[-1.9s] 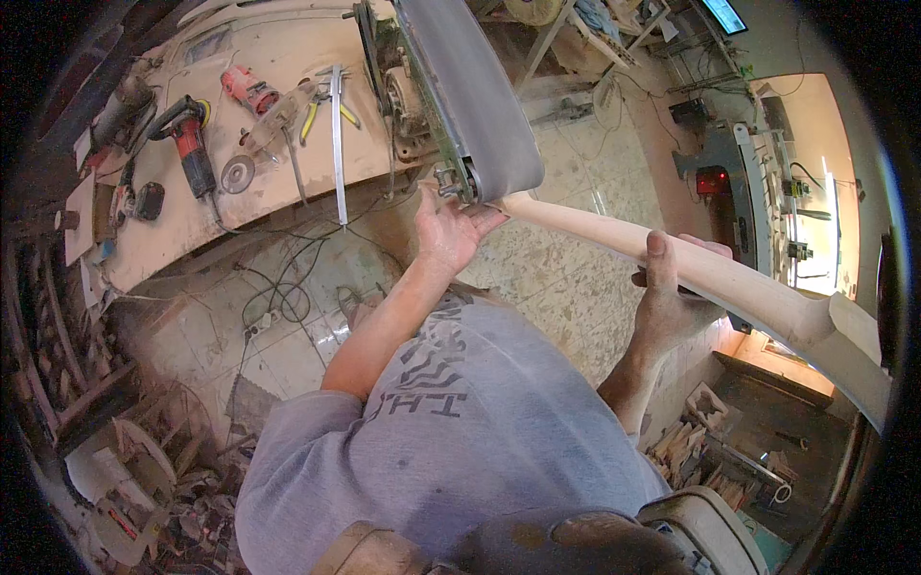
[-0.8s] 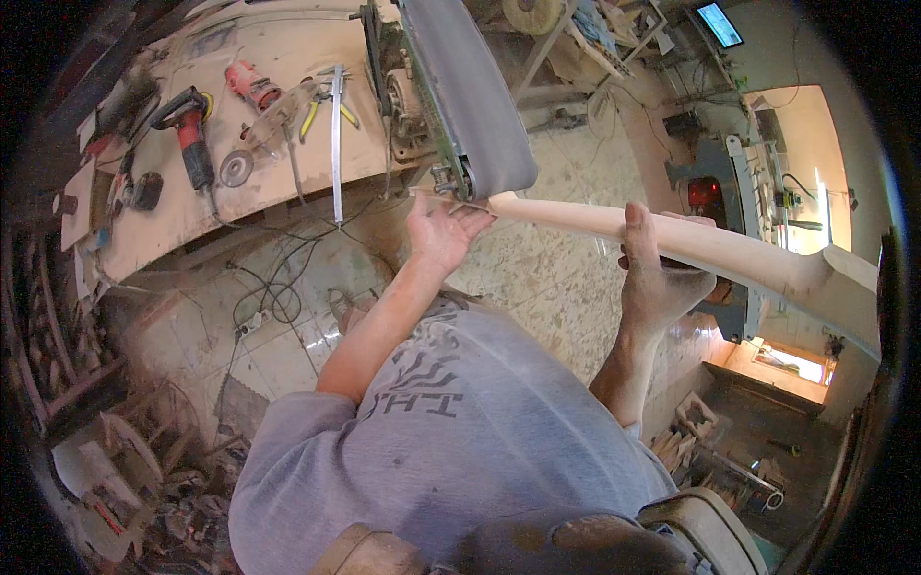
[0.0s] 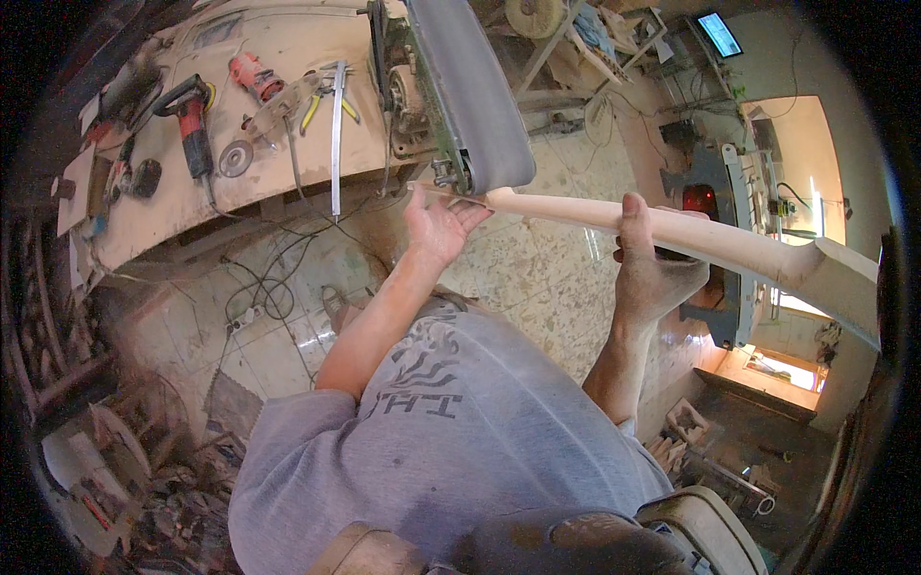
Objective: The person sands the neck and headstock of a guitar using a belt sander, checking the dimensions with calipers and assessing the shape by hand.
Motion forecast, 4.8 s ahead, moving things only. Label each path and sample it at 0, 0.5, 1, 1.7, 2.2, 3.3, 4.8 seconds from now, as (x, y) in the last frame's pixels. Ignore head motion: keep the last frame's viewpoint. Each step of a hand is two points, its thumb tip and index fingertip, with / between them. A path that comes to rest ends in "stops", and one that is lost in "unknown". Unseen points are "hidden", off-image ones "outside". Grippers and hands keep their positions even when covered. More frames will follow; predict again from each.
wooden guitar neck: (604, 216) (605, 212) (605, 212) (604, 211) (605, 211) (508, 268) (558, 101)
left hand: (413, 178)/(461, 184) (416, 175)/(461, 184) (415, 175)/(461, 186) (416, 177)/(460, 185) (418, 175)/(462, 184) (400, 138)/(460, 139) (467, 37)/(473, 7)
right hand: (630, 196)/(653, 211) (623, 194)/(647, 211) (626, 195)/(650, 212) (628, 192)/(650, 207) (628, 194)/(646, 212) (488, 295)/(474, 263) (556, 111)/(542, 71)

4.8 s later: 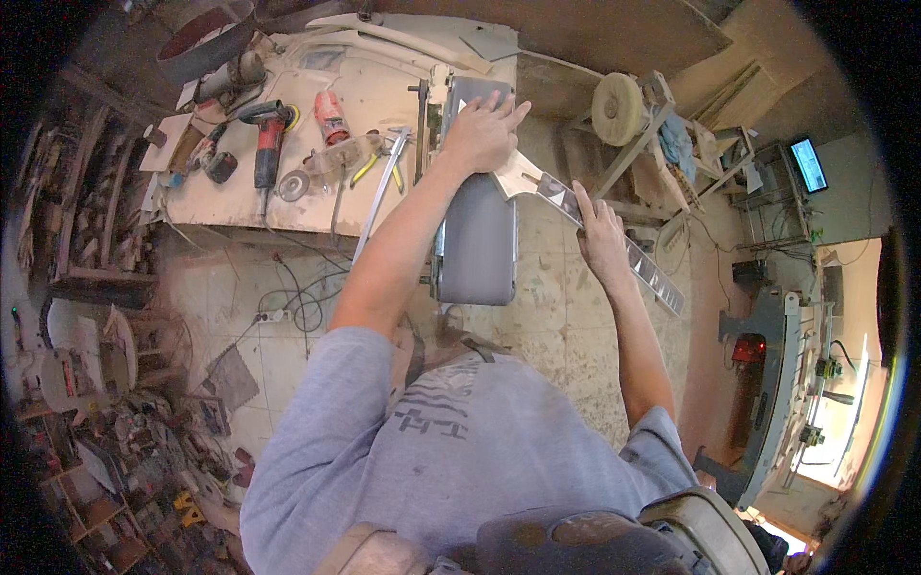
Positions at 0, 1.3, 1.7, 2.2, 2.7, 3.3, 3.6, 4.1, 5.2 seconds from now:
left hand: (509, 133)/(523, 101) (524, 138)/(530, 104) (530, 137)/(534, 106) (516, 127)/(517, 94) (509, 127)/(515, 97) (511, 131)/(519, 99) (516, 133)/(522, 99) (526, 130)/(529, 99) (519, 141)/(528, 108)
right hand: (587, 229)/(578, 183) (601, 239)/(596, 196) (604, 238)/(602, 196) (600, 234)/(596, 193) (594, 237)/(593, 200) (594, 244)/(595, 205) (598, 241)/(598, 202) (602, 239)/(599, 200) (585, 247)/(594, 223)

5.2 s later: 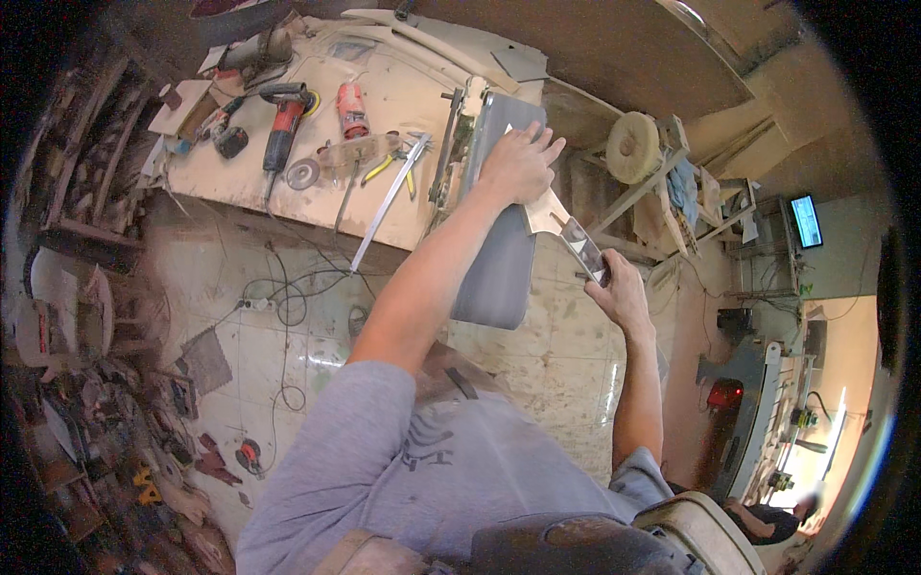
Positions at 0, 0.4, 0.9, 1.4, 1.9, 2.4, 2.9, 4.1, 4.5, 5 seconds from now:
wooden guitar neck: (597, 267) (597, 257) (599, 246) (592, 241) (595, 241) (598, 242) (597, 240) (607, 251) stops
left hand: (544, 168)/(558, 137) (531, 162)/(544, 129) (531, 159)/(540, 128) (521, 151)/(529, 122) (523, 150)/(533, 121) (525, 154)/(536, 123) (529, 154)/(538, 124) (536, 132)/(556, 100) (524, 129)/(542, 101) (538, 138)/(540, 137)
right hand: (592, 283)/(603, 261) (591, 274)/(601, 246) (592, 261)/(603, 239) (587, 255)/(596, 233) (590, 256)/(597, 232) (558, 203)/(561, 202) (547, 193)/(560, 228) (554, 199)/(570, 232) (552, 194)/(562, 211) (551, 194)/(560, 210)

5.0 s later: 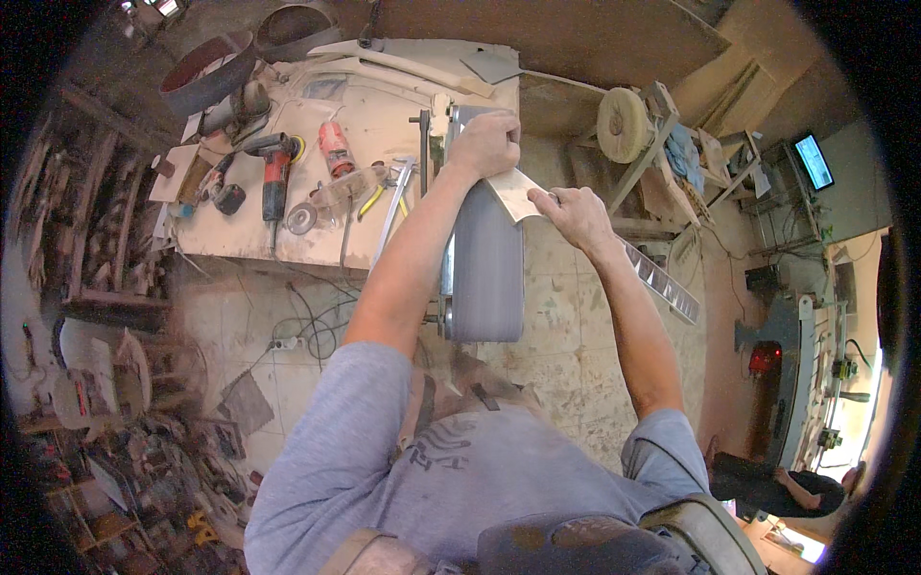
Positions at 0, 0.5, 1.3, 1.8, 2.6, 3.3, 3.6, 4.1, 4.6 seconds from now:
wooden guitar neck: (602, 234) (605, 231) (600, 222) (598, 223) (598, 224) (587, 192) stops
left hand: (510, 140)/(512, 139) (532, 140)/(509, 149) (536, 137)/(521, 144) (531, 136)/(516, 144) (531, 135)/(515, 143) (496, 134)/(477, 145) (499, 135)/(481, 145) (492, 131)/(474, 142) (491, 131)/(474, 142)
right hand: (532, 194)/(549, 207) (538, 200)/(556, 201) (577, 229)/(577, 198) (571, 228)/(575, 196) (576, 230)/(578, 197) (562, 192)/(555, 178) stops

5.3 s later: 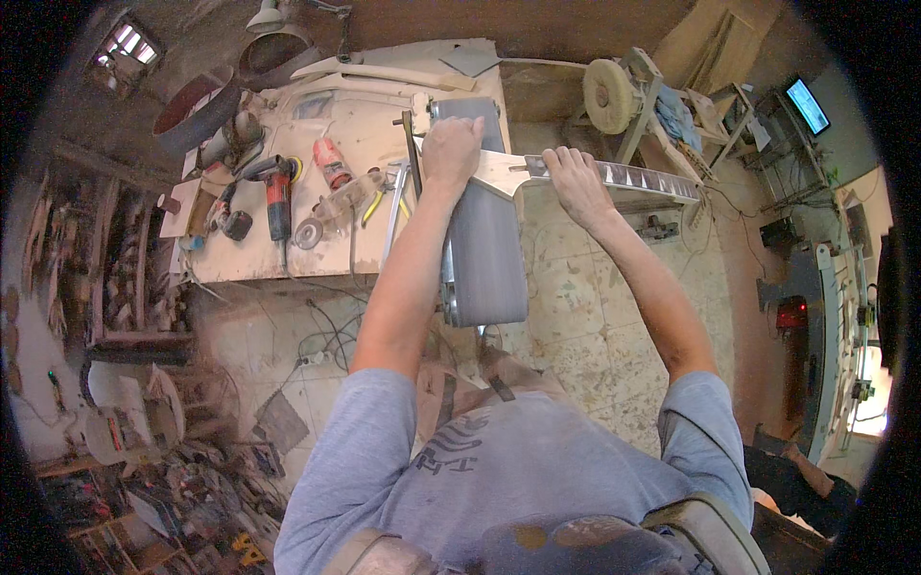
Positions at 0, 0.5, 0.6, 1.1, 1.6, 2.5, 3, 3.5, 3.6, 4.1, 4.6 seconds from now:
wooden guitar neck: (583, 170) (585, 178) (589, 180) (613, 197) (603, 180) (613, 183) (579, 154) (577, 165) stops
left hand: (481, 122)/(468, 134) (483, 121)/(470, 133) (491, 120)/(476, 133) (524, 124)/(506, 137) (523, 119)/(503, 128) (537, 127)/(516, 134) (486, 127)/(466, 134) (476, 128)/(460, 131) stops
right hand: (556, 173)/(550, 160) (555, 178)/(550, 165) (561, 179)/(556, 166) (589, 195)/(580, 172) (587, 179)/(572, 156) (605, 194)/(587, 162) (561, 159)/(549, 145) (551, 168)/(543, 154) stops

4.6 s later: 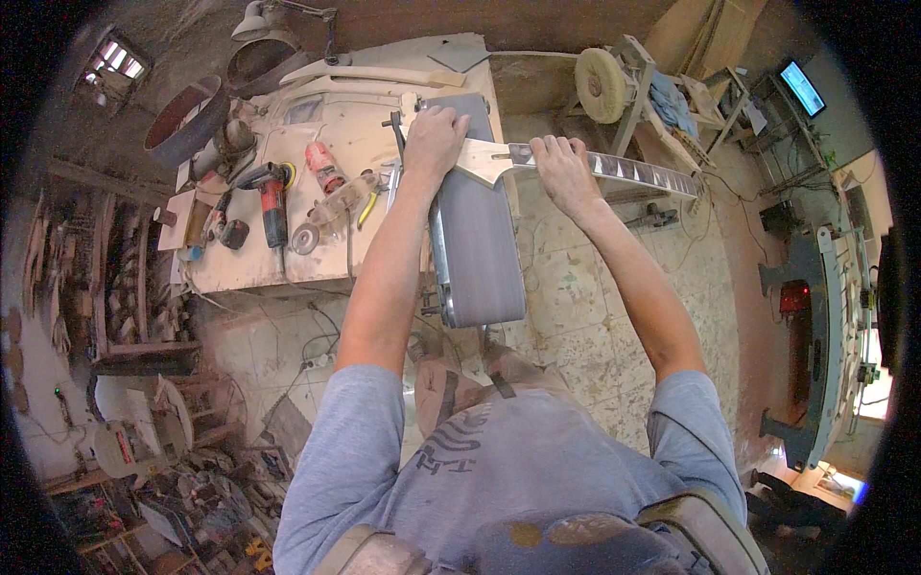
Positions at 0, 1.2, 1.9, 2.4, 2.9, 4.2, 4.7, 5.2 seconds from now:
left hand: (467, 119)/(452, 125) (473, 117)/(459, 123) (485, 117)/(471, 119) (470, 117)/(456, 121) stops
right hand: (548, 162)/(539, 148) (554, 161)/(544, 143) (568, 167)/(555, 147) (545, 164)/(541, 152) (541, 155)/(540, 148) stops

